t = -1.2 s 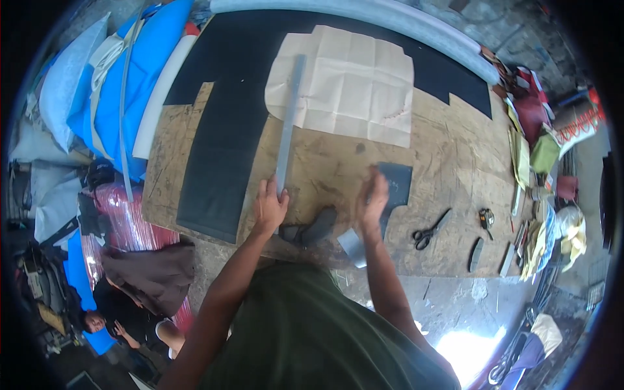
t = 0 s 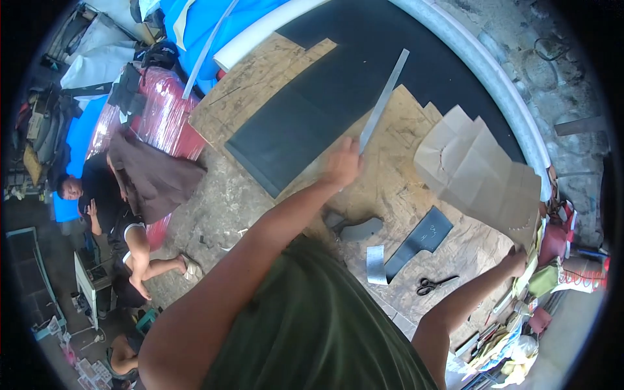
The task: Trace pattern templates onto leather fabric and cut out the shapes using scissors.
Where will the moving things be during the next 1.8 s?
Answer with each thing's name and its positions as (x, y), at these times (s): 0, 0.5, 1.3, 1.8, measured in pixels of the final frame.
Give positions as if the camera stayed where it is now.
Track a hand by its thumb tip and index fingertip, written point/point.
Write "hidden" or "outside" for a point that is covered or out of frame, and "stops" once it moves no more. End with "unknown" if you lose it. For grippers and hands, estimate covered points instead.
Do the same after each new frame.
beige paper pattern template: (478, 175) (476, 180) (340, 25) (239, 72)
long metal ruler: (383, 101) (350, 128) stops
left hand: (354, 157)/(350, 141) (263, 153)/(249, 132) (208, 148)/(196, 140) (181, 67)/(192, 72)
right hand: (511, 235)/(513, 238) (527, 256)/(528, 254) outside (284, 177)/(296, 160)

